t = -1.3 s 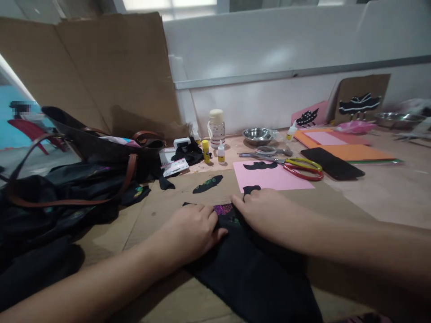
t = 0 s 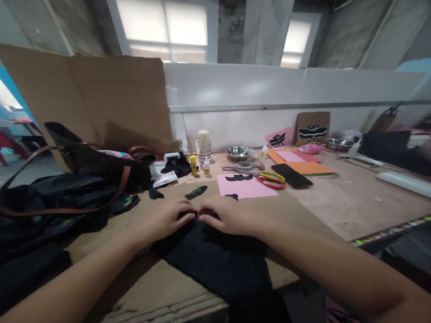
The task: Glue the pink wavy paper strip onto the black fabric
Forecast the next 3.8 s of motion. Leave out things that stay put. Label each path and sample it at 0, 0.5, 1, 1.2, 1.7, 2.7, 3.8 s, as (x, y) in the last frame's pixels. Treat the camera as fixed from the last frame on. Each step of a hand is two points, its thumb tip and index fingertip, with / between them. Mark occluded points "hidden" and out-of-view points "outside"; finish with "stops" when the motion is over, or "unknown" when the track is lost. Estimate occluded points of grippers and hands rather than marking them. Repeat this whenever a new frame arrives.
black fabric with pink wavy strip: (221, 254) (221, 254) (221, 254) (221, 254) (218, 253) (224, 218) (219, 201)
left hand: (195, 220)/(196, 214) (194, 219)/(197, 217) (191, 223)/(200, 216) (196, 220)/(199, 215) (195, 213)/(196, 204) (200, 220)/(203, 192) (195, 193)/(202, 201)
right hand: (200, 219)/(198, 219) (203, 224)/(197, 224) (205, 226)/(195, 224) (208, 223)/(198, 222) (213, 242)/(210, 231) unknown

